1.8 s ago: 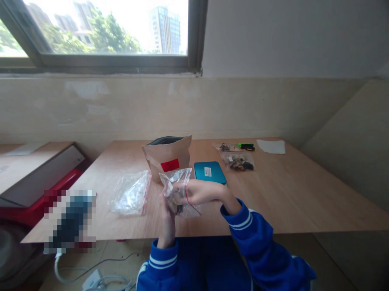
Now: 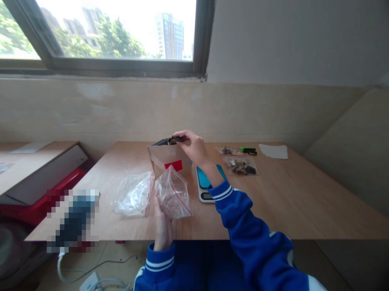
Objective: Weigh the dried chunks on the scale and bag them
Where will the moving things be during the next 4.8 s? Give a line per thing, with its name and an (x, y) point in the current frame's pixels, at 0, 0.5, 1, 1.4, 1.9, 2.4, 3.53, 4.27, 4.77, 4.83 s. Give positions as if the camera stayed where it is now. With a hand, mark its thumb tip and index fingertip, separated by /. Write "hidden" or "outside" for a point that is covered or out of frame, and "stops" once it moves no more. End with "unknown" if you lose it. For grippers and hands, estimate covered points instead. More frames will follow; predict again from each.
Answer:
clear zip bag with red seal: (173, 194) (173, 194) (173, 194) (174, 195) (172, 197) (171, 198) (179, 200) (135, 196) (139, 190) (138, 190)
clear zip bag with red seal: (243, 168) (243, 168) (243, 168) (243, 168) (243, 168) (243, 168) (243, 168) (243, 168) (249, 164) (250, 164)
right hand: (179, 139)/(174, 136) (174, 145)/(169, 141) (170, 146)/(168, 142) (169, 148)/(172, 140) (171, 150)/(170, 145) (168, 147)/(171, 143) (175, 176)/(177, 178) (236, 172)/(234, 166) (235, 169)/(236, 166) (238, 170)/(237, 168)

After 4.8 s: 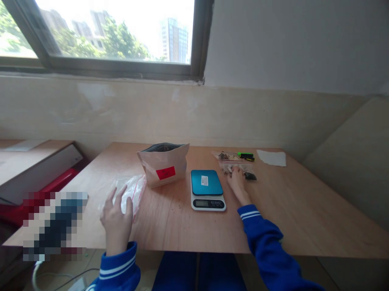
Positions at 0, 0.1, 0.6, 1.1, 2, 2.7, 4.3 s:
clear zip bag with red seal: (242, 172) (243, 173) (233, 175) (211, 214) (191, 209) (195, 211) (213, 220)
left hand: (128, 198)/(125, 189) (133, 201)/(132, 194) (167, 198)/(173, 197) (192, 217)/(193, 221) (184, 207)/(181, 220) (194, 214)/(194, 228) (179, 206)/(191, 206)
right hand: (230, 175)/(231, 172) (233, 176)/(232, 174) (242, 188)/(242, 187) (213, 216)/(202, 230) (208, 222)/(197, 222) (190, 230)/(192, 227) (222, 198)/(220, 196)

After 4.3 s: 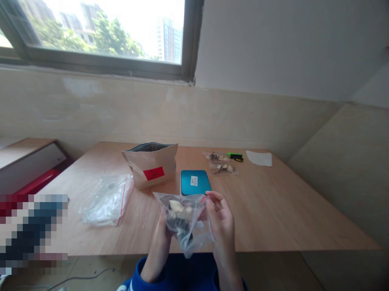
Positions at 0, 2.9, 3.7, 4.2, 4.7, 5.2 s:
clear zip bag with red seal: (185, 220) (145, 212) (146, 213) (150, 210) (156, 213) (145, 211)
dark dried chunk: (185, 234) (143, 226) (146, 228) (150, 226) (147, 230) (152, 215)
left hand: (165, 206)/(178, 206) (126, 204)/(134, 201) (121, 209)/(136, 199) (128, 205)/(136, 196) (132, 204)/(142, 197) (120, 207)/(135, 198)
right hand: (207, 198)/(207, 196) (144, 150)/(142, 147) (152, 203)/(145, 212) (135, 238)/(124, 212) (136, 225)/(135, 212) (143, 228)/(139, 216)

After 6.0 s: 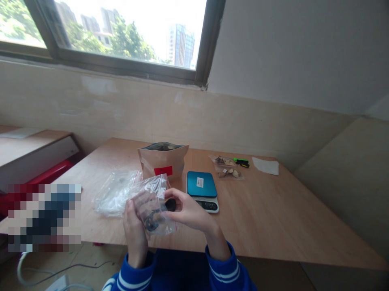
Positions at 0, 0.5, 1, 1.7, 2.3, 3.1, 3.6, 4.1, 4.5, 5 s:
clear zip bag with red seal: (153, 206) (152, 207) (139, 206) (138, 206) (137, 206) (144, 208) (139, 207) (140, 205) (143, 205) (156, 196)
dark dried chunk: (170, 205) (169, 204) (179, 144) (176, 144) hidden hidden hidden hidden hidden hidden
tan and brown dried chunk: (150, 224) (148, 224) (134, 221) (132, 220) (132, 220) (136, 219) (164, 182) hidden hidden hidden
left hand: (130, 200)/(145, 192) (129, 201)/(142, 193) (115, 203)/(128, 195) (114, 202)/(127, 195) (112, 203)/(125, 194) (118, 203)/(133, 193) (113, 202)/(125, 192) (112, 200)/(123, 190) (119, 200)/(123, 188) (149, 209)/(148, 197)
right hand: (158, 219)/(158, 200) (159, 217)/(156, 200) (174, 148)/(173, 135) (171, 145)/(166, 140) (164, 151)/(156, 149) (131, 237)/(132, 227) (170, 182)/(165, 170) (175, 153)/(168, 147) (151, 219)/(154, 205) (167, 211)/(168, 203)

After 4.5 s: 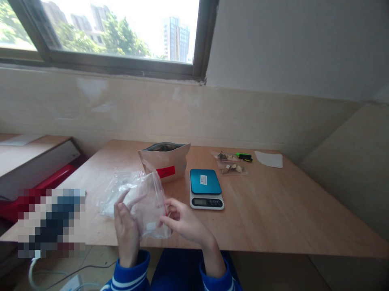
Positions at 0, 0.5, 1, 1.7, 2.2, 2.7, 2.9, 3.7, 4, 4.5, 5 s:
clear zip bag with red seal: (148, 208) (160, 197) (116, 198) (122, 195) (125, 195) hidden hidden hidden hidden hidden hidden
clear zip bag with red seal: (233, 168) (233, 168) (233, 168) (235, 169) (220, 179) (194, 214) (193, 215) (173, 208) (174, 206) (204, 205) (206, 217)
pale cream dried chunk: hidden hidden hidden hidden hidden hidden hidden hidden hidden (182, 199) (179, 215)
left hand: (123, 203)/(126, 190) (154, 210)/(152, 198) (107, 209)/(104, 197) (136, 205)/(135, 196) (174, 201)/(181, 201) (176, 202)/(180, 208) (173, 202)/(177, 206) (172, 209)/(168, 221) (176, 211)/(173, 225) (180, 219)/(174, 238) unknown
right hand: (156, 221)/(159, 207) (172, 212)/(172, 204) (218, 171)/(216, 169) (229, 171)/(227, 168) (227, 184)/(222, 179) (198, 209)/(187, 210) (199, 212)/(188, 212) (170, 224)/(172, 217) (179, 215)/(179, 222) (217, 194)/(218, 201) (207, 196)/(206, 197)

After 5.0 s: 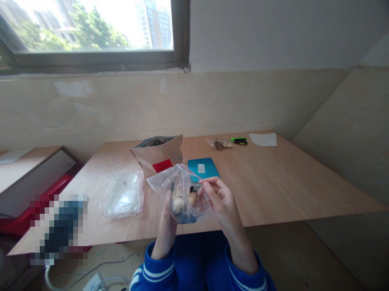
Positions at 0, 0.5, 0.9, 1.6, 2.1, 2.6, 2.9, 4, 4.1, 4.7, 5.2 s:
clear zip bag with red seal: (181, 194) (173, 194) (176, 198) (142, 199) (143, 197) (143, 197) (143, 197) (145, 198) (146, 198) (142, 200) (139, 200)
tan dried chunk with dark tip: (193, 196) (181, 203) (183, 206) (164, 129) (164, 129) (162, 137) hidden hidden hidden hidden hidden
pale cream dried chunk: (178, 204) (170, 204) (171, 206) (136, 205) (137, 204) (137, 205) (137, 204) (147, 197) (148, 195) (161, 166) (153, 142)
right hand: (203, 182)/(203, 183) (189, 195)/(185, 191) (181, 203)/(185, 199) (169, 127)/(168, 123) (170, 129)/(167, 124) (171, 135)/(163, 134) (184, 141)/(174, 144) (143, 213)/(153, 190) (150, 208)/(156, 186) (167, 159)/(168, 156) (148, 134)/(150, 133)

